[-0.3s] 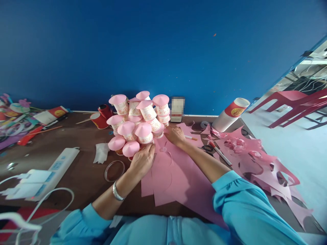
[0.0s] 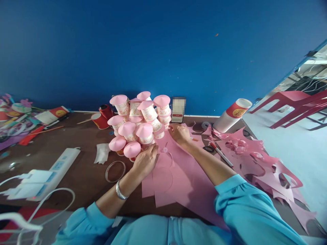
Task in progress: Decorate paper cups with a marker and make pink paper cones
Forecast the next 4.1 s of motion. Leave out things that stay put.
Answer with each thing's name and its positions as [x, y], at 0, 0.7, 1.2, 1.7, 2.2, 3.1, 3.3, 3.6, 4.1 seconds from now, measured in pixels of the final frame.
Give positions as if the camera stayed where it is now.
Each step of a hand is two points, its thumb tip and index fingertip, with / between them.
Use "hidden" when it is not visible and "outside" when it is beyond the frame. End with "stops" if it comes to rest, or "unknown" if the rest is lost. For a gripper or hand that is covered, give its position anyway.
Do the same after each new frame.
left hand: [156, 154]/[158, 147] [166, 160]/[167, 159] [165, 162]/[166, 161] [165, 162]/[166, 163] [166, 163]/[166, 163] [169, 167]/[170, 168] [170, 169]/[169, 171] [167, 170]/[159, 181] [164, 173]/[160, 181]
right hand: [170, 129]/[169, 129] [160, 114]/[169, 93] [160, 115]/[168, 94] [158, 115]/[167, 94] [164, 115]/[171, 97] [168, 123]/[169, 113] [168, 126]/[167, 118] [168, 129]/[168, 132] [180, 140]/[181, 145]

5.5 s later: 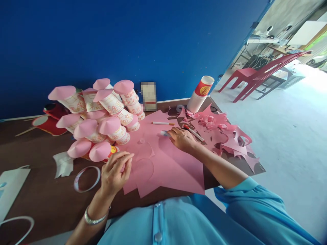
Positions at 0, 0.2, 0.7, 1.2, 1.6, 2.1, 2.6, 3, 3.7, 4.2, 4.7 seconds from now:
left hand: [129, 157]/[134, 154] [129, 157]/[133, 154] [131, 157]/[135, 155] [133, 158]/[137, 157] [131, 158]/[135, 156] [131, 158]/[135, 156] [130, 156]/[133, 155] [131, 158]/[134, 156] [131, 159]/[135, 159] [135, 160]/[140, 159] [202, 93]/[200, 73]
right hand: [170, 136]/[168, 135] [168, 135]/[165, 134] [155, 140]/[152, 135] [156, 135]/[155, 135] [168, 124]/[166, 120] [168, 127]/[163, 124] [166, 129]/[163, 127] [167, 128]/[162, 126] [206, 85]/[218, 70] [192, 97]/[203, 85] [191, 97]/[202, 86]

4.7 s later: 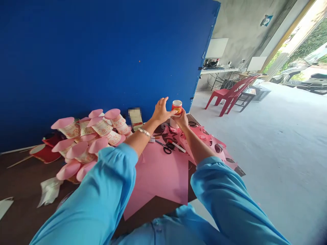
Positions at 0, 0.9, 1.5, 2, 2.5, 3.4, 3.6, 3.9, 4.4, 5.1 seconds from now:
red paper cup with yellow emblem: [177, 108] [173, 108] [176, 108] [165, 98] [142, 144] [135, 165] [133, 163] [129, 161] stops
small white and blue glue tube: [148, 142] [148, 142] [148, 142] [148, 142] [148, 142] [148, 142] [144, 141] [144, 140] [140, 142] [122, 162]
left hand: [174, 113]/[170, 99] [177, 106]/[172, 99] [179, 106]/[175, 102] [168, 93]/[161, 92] [144, 142]/[140, 133] [140, 169]/[135, 159] [138, 167]/[133, 156] [133, 166]/[122, 151] [141, 177]/[144, 167] [130, 168]/[132, 168]

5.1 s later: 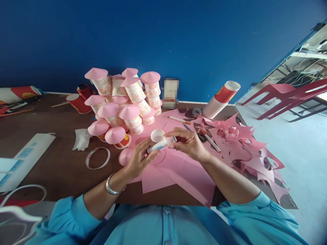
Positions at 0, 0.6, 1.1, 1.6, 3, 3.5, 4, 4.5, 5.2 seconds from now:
white marker with orange end: [179, 120] [179, 120] [179, 120] [179, 120] [179, 120] [179, 120] [181, 117] [167, 147] [176, 144]
small white and blue glue tube: [161, 144] [161, 148] [170, 137] [187, 133] [189, 131] stops
left hand: [160, 149]/[159, 148] [159, 151]/[159, 149] [158, 145]/[153, 131] [132, 162]/[136, 160] [165, 145]/[161, 136] [165, 148]/[161, 133] [151, 141]/[150, 134] [163, 155]/[162, 151] [158, 149]/[158, 145]
right hand: [168, 147]/[163, 138] [165, 155]/[158, 143] [178, 134]/[171, 132] [195, 135]/[192, 132] [202, 132]/[198, 129] [187, 118]/[184, 117] [179, 129]/[174, 127] [164, 156]/[161, 152] [177, 143]/[171, 144]

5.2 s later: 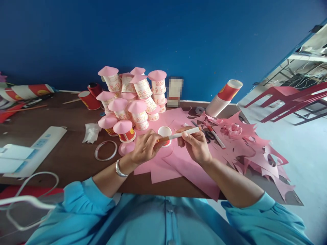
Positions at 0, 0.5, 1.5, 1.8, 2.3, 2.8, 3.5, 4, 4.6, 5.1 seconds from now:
red paper cup with yellow emblem: [165, 135] [165, 135] [174, 133] [170, 140] [158, 129] [159, 132] [161, 132] [162, 135] stops
white marker with orange end: [181, 134] [201, 123] [188, 125] [181, 127] [186, 129] [189, 147] [189, 153] [187, 158] stops
left hand: [163, 141]/[163, 137] [158, 136]/[156, 136] [154, 133]/[157, 127] [172, 146]/[172, 129] [153, 128]/[161, 127] [158, 131]/[162, 127] [158, 132]/[163, 130] [160, 133]/[165, 130] [163, 135]/[168, 128] [162, 138]/[161, 135]
right hand: [183, 132]/[177, 135] [209, 115]/[202, 121] [178, 133]/[181, 123] [169, 142]/[175, 130] [183, 130]/[179, 131] [180, 146]/[182, 144] [177, 149]/[178, 148] [176, 154]/[175, 152] [174, 155]/[174, 155] [174, 155]/[173, 154]

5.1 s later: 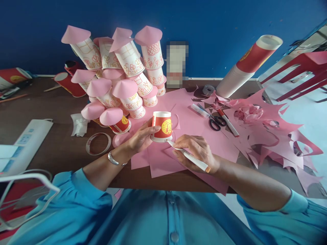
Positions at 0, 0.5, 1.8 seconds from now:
left hand: [160, 129]/[159, 124] [159, 127]/[158, 124] [162, 128]/[166, 125]

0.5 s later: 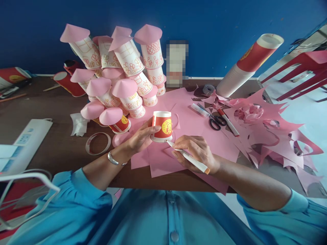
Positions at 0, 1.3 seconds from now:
left hand: [159, 127]/[158, 123] [162, 128]/[166, 124]

